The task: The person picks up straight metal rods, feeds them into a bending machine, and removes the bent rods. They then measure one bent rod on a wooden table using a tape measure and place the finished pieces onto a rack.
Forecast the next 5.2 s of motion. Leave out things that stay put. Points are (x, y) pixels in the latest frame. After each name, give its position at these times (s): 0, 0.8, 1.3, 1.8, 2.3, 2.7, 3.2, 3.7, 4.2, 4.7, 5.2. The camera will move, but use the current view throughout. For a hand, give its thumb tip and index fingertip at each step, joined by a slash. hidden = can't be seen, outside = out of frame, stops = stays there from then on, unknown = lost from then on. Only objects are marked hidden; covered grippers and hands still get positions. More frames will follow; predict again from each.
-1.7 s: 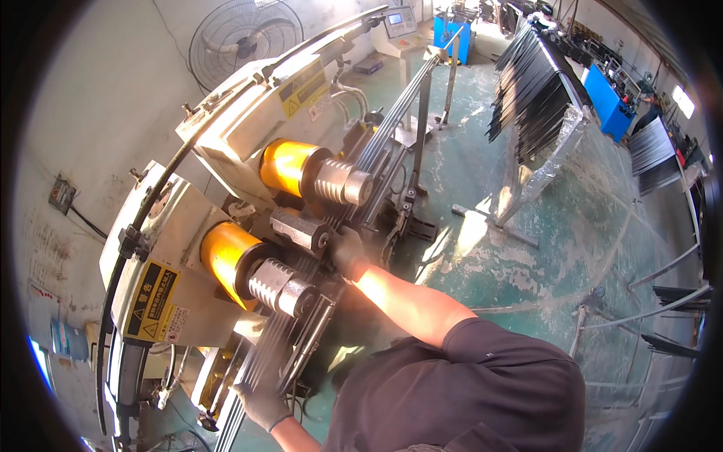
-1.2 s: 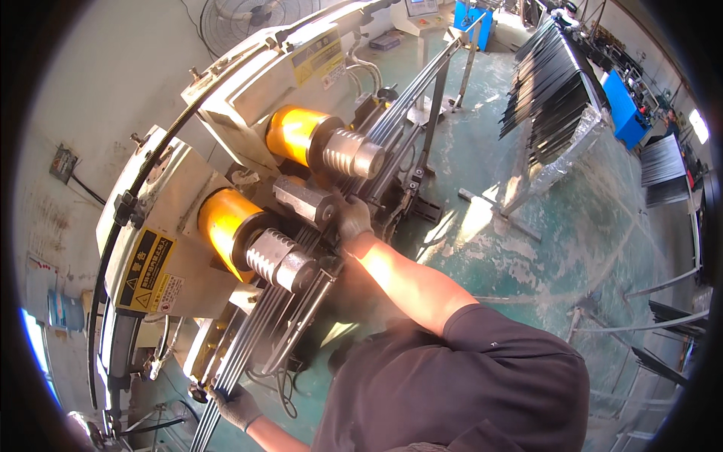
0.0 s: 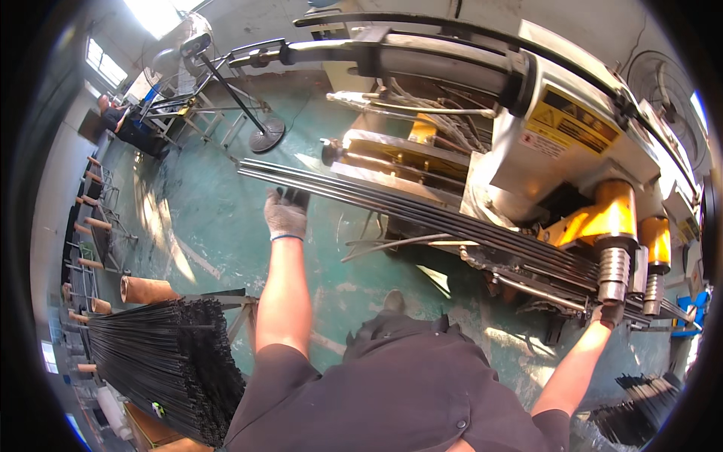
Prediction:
bundle of dark metal rods: (593, 275) (599, 296) (591, 291) (591, 290) (618, 285) (618, 285) (618, 285) (618, 285) (618, 285) (640, 325) (606, 255)
left hand: (267, 188)/(283, 183) (246, 156)/(253, 153) (241, 162)/(254, 159) (230, 161)/(247, 157) (325, 238)/(334, 241) (428, 275)/(428, 268) (416, 294)/(416, 291) (416, 294)/(413, 289) (394, 233)/(404, 231) (462, 35)/(443, 39) unknown
right hand: (623, 277)/(620, 267) (619, 295)/(617, 287) (613, 312)/(605, 309) (550, 341)/(542, 344) (504, 365)/(494, 371) (535, 342)/(529, 343) (487, 400)/(481, 406) (519, 369)/(517, 370) (511, 383)/(508, 387) (579, 329)/(576, 324) (624, 266)/(630, 259)

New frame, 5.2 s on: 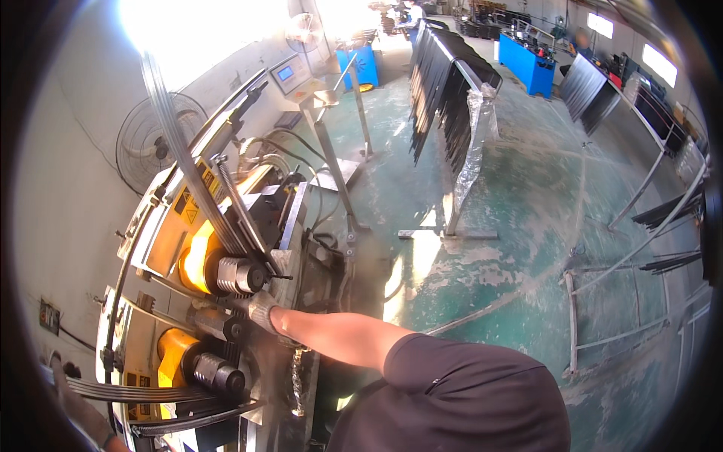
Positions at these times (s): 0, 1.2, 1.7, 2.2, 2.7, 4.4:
bundle of dark metal rods: (242, 319) (237, 322) (255, 327) (255, 335) (262, 338) (497, 187)
left hand: (55, 351)/(55, 346) (73, 334)/(68, 324) (63, 316)/(62, 317) (61, 345)/(60, 338) (72, 353)/(61, 344) (372, 346)/(355, 338)
right hand: (234, 312)/(230, 299) (227, 309)/(226, 299) (230, 304)/(229, 298) (247, 306)/(247, 308) (246, 306)/(246, 306) (505, 174)/(504, 178)

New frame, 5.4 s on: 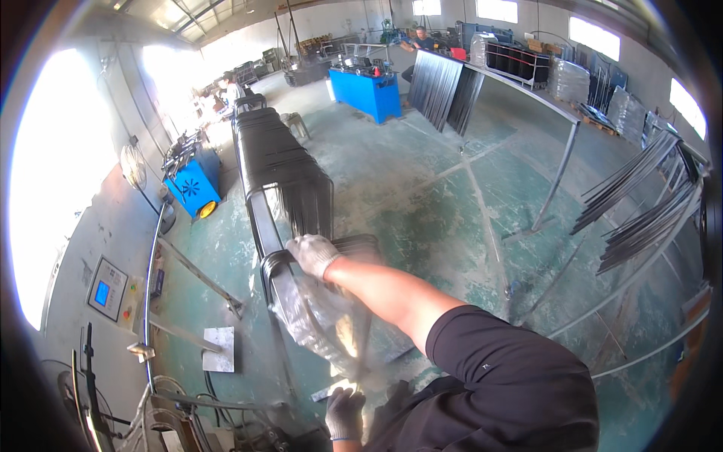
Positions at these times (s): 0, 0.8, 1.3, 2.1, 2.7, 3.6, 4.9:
bundle of dark metal rods: (288, 262) (273, 207) (273, 207) hidden hidden hidden hidden
left hand: (361, 400)/(359, 397) (386, 331)/(385, 328) (404, 228)/(402, 230) (361, 190)/(361, 195) (333, 150)/(333, 154) (314, 131)/(314, 133) (296, 103)/(296, 106)
right hand: (292, 248)/(290, 244) (374, 233)/(367, 228) (422, 167)/(420, 166) (451, 191)/(454, 194) (371, 102)/(370, 104) (337, 85)/(335, 88) (320, 75)/(323, 77)

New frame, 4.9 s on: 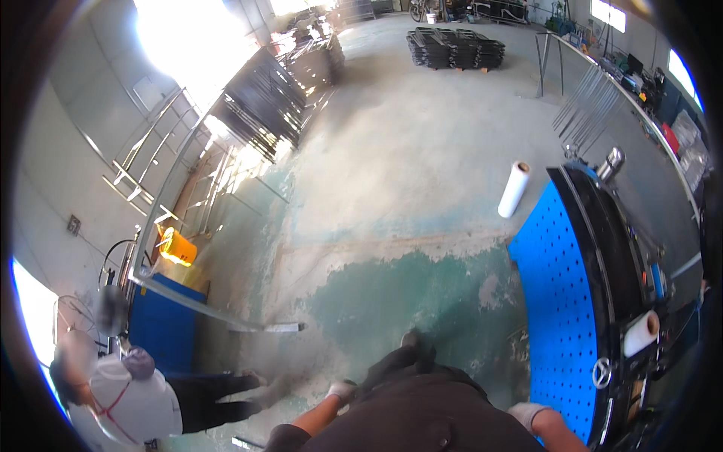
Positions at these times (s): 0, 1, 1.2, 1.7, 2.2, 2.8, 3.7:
left hand: (358, 388)/(357, 385) (373, 213)/(370, 217) (371, 166)/(369, 172) (363, 87)/(365, 92) (363, 67)/(364, 69) (359, 49)/(359, 51) (355, 35)/(355, 38)
right hand: (493, 430)/(496, 427) (475, 177)/(477, 183) (441, 119)/(441, 122) (405, 76)/(402, 80) (393, 56)/(391, 58) (378, 43)/(377, 45) (373, 28)/(372, 29)

